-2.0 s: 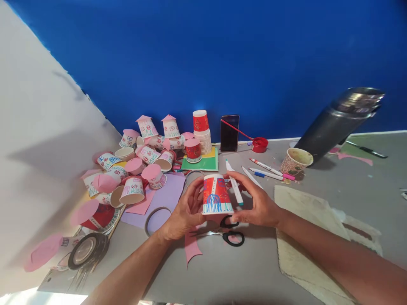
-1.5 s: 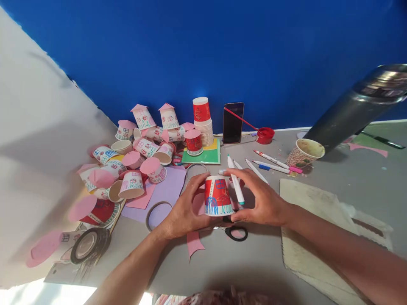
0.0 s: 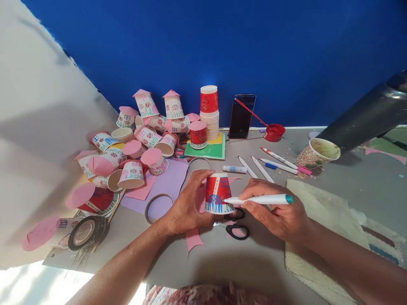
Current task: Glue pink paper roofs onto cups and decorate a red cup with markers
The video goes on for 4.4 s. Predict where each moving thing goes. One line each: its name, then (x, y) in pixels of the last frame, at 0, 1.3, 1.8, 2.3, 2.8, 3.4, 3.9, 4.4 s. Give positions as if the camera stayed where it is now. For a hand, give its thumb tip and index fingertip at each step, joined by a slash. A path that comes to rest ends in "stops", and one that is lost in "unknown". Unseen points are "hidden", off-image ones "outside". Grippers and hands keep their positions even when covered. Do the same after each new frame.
red decorated paper cup: (219, 194) (222, 193) (222, 193) (222, 191) (219, 185) (222, 183) (210, 177) (217, 171)
white marker with teal end: (259, 200) (274, 186) (268, 188) (279, 174) (241, 172) (244, 174) (246, 177) (231, 174)
left hand: (224, 216)/(216, 174) (228, 221)/(216, 173) (228, 221)/(217, 172) (229, 220)/(218, 171) (219, 211)/(211, 169) (215, 211)/(208, 165) (202, 194)/(197, 157) (211, 189)/(205, 148)
right hand: (245, 200)/(241, 205) (257, 185)/(253, 190) (255, 188)/(251, 194) (262, 172)/(253, 168) (231, 207)/(230, 166) (229, 205)/(232, 166) (234, 190)/(231, 172) (241, 185)/(230, 184)

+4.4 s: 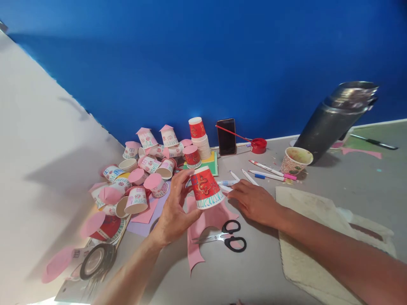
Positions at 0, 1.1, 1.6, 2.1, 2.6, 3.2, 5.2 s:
red decorated paper cup: (206, 188) (202, 190) (207, 193) (208, 194) (216, 202) (220, 202) (224, 195)
white marker with teal end: (226, 189) (225, 190) (225, 193) (226, 192) (233, 191) (243, 180) (251, 190)
white marker with blue end: (235, 177) (235, 177) (235, 177) (235, 177) (234, 178) (244, 174) (249, 182)
white marker with pink end: (249, 178) (249, 178) (249, 178) (249, 178) (246, 175) hidden (256, 183)
left hand: (204, 205)/(194, 171) (199, 209)/(190, 177) (203, 207)/(195, 179) (206, 205)/(209, 189) (216, 212)/(216, 195) (221, 217)/(219, 195) (193, 243)/(198, 234)
right hand: (235, 199)/(227, 199) (233, 197)/(230, 198) (233, 197)/(229, 200) (232, 197)/(229, 200) (237, 193)/(237, 193) (247, 184)/(248, 183) unknown

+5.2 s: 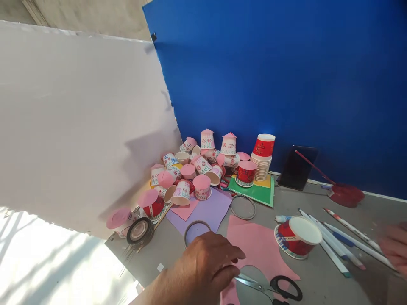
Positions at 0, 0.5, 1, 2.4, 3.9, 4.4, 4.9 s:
red decorated paper cup: (297, 237) (297, 237) (297, 237) (304, 191) (300, 189) stops
black smartphone: (298, 168) (298, 168) (298, 168) (298, 168) (297, 159) (297, 157) (303, 157)
left hand: (243, 271)/(249, 263) (244, 279)/(257, 279) (199, 250)/(208, 226) (247, 300)/(245, 262) (298, 159)/(293, 160) unknown

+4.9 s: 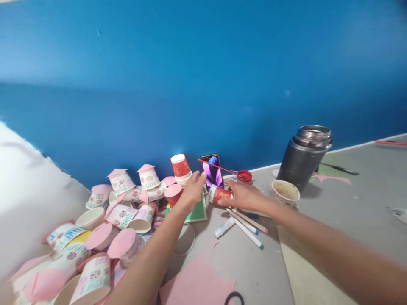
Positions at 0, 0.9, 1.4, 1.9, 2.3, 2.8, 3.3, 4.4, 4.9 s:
black smartphone: (212, 171) (212, 174) (211, 172) (203, 157) (185, 188) (189, 204) (194, 210) (191, 207) (201, 211)
left hand: (205, 173)/(202, 171) (210, 177)/(203, 172) (210, 169)/(211, 174) unknown
right hand: (219, 199)/(224, 186) (233, 155)/(238, 156) (214, 179)/(216, 174) (213, 167)/(206, 168) (202, 194)/(193, 189) (218, 171)/(218, 153) (208, 240)/(201, 215) (224, 255)/(229, 258) (221, 259)/(209, 235)

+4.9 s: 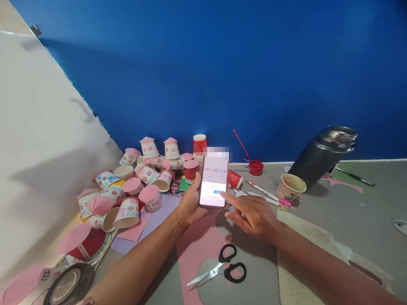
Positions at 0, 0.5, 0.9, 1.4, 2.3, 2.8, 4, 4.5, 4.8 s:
black smartphone: (214, 180) (216, 181) (215, 180) (216, 184) (217, 185) (217, 188) (219, 190) stops
left hand: (199, 171)/(224, 176) (201, 172)/(226, 177) (200, 171)/(225, 178) (203, 173)/(227, 179) (202, 176)/(225, 180) (204, 179)/(225, 183) (207, 179)/(228, 185) stops
right hand: (227, 212)/(221, 195) (229, 209)/(223, 194) (242, 191)/(235, 186) (242, 187)/(236, 192) (236, 196)/(232, 203) (232, 201)/(230, 209) (233, 202)/(234, 212) stops

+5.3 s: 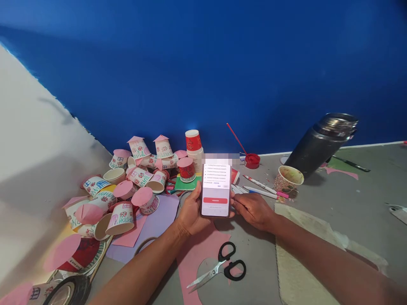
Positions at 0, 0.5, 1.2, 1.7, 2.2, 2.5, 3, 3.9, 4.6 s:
black smartphone: (216, 187) (216, 188) (216, 189) (216, 189) (216, 188) (216, 188) (216, 188) (208, 206) (206, 210)
left hand: (203, 181)/(225, 182) (203, 180)/(225, 184) (203, 180)/(224, 182) (204, 180)/(225, 183) (202, 180)/(225, 184) (201, 180)/(225, 184) (203, 179)/(226, 184) (193, 196)/(220, 201) (189, 199)/(217, 205)
right hand: (231, 201)/(233, 210) (231, 202)/(234, 211) (230, 201)/(235, 211) (231, 202)/(235, 211) (231, 202)/(234, 211) (230, 201)/(234, 210) (231, 202)/(233, 211) (228, 206)/(224, 210) (228, 207)/(225, 210)

